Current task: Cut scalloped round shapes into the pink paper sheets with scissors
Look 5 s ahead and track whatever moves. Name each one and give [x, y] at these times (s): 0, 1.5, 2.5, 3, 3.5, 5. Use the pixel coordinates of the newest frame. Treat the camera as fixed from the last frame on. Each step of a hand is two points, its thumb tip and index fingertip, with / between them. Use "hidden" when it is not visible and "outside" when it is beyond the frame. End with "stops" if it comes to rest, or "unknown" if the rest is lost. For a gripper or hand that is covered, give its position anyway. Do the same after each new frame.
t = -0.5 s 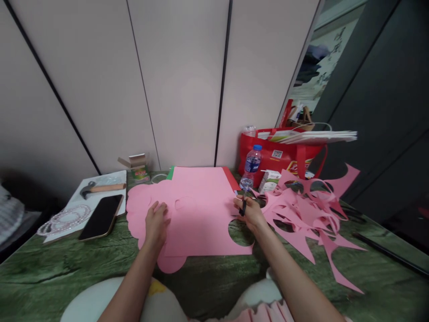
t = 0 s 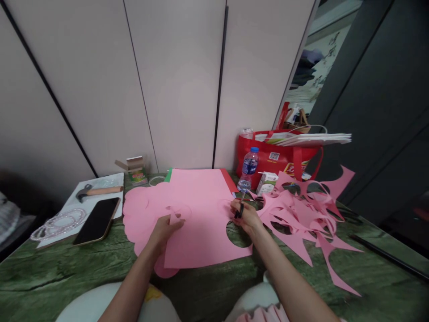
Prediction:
black-handled scissors: hidden [204, 237] [208, 230] stops
pink paper sheet with round cutouts: [202, 231] [181, 202] [188, 206] [191, 207] stops
left hand: [185, 222]/[181, 215] [175, 208]/[175, 204] [190, 216]/[188, 214] [193, 220]/[188, 213] [195, 222]/[193, 219] [194, 222]/[193, 225]

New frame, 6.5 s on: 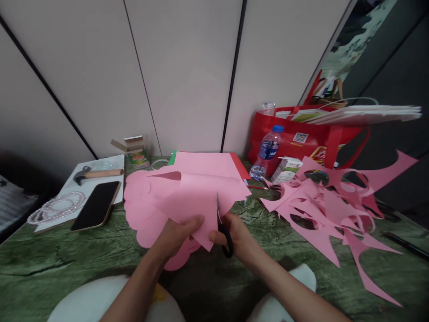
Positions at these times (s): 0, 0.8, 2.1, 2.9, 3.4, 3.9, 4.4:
right hand: [206, 239]/[202, 225] [205, 237]/[204, 225] [205, 234]/[212, 235] [204, 237]/[209, 231] [205, 236]/[207, 225] [208, 234]/[213, 236] [206, 235]/[208, 230]

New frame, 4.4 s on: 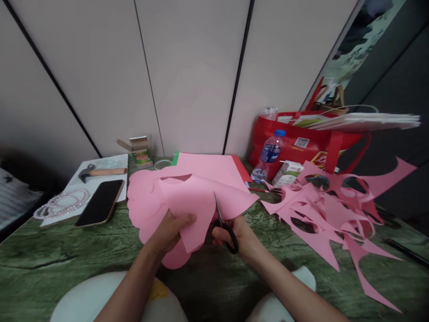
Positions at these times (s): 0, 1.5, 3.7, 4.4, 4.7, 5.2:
pink paper sheet with round cutouts: [204, 197] [204, 196] hidden [216, 188] stops
right hand: [209, 233]/[211, 229] [211, 233]/[213, 225] [215, 222]/[211, 219] [217, 220]/[217, 219] [216, 223]/[217, 220] [217, 219]/[218, 221]

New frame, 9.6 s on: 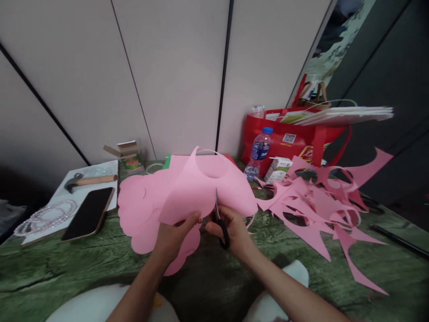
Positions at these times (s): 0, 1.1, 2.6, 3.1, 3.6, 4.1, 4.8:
black-handled scissors: [220, 221] [220, 222] [215, 228] stops
pink paper sheet with round cutouts: [204, 190] [200, 191] [202, 196] [201, 195] stops
left hand: [199, 211]/[198, 215] [196, 210]/[194, 212] [199, 215]/[194, 228] [198, 215]/[194, 225] [197, 213]/[191, 229] [195, 210]/[188, 229] [193, 208]/[186, 228]
right hand: [204, 226]/[209, 221] [203, 223]/[207, 224] [198, 242]/[203, 230] [199, 238]/[203, 230] [200, 235]/[204, 229] [200, 234]/[203, 229] [199, 235]/[205, 232]

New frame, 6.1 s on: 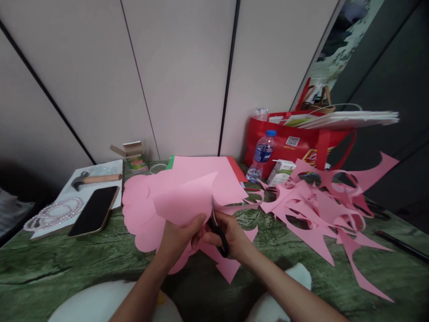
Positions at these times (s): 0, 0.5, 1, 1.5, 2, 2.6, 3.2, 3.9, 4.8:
left hand: [205, 215]/[198, 238] [205, 214]/[198, 238] [203, 214]/[196, 234] [200, 213]/[192, 231] [198, 212]/[189, 230] [200, 209]/[194, 235] stops
right hand: [203, 242]/[206, 231] [203, 241]/[207, 232] [202, 236]/[207, 230] [202, 236]/[207, 230] [201, 235]/[207, 231] [199, 238]/[205, 234] [201, 238]/[210, 228] [204, 233]/[208, 226] [204, 230]/[209, 229]

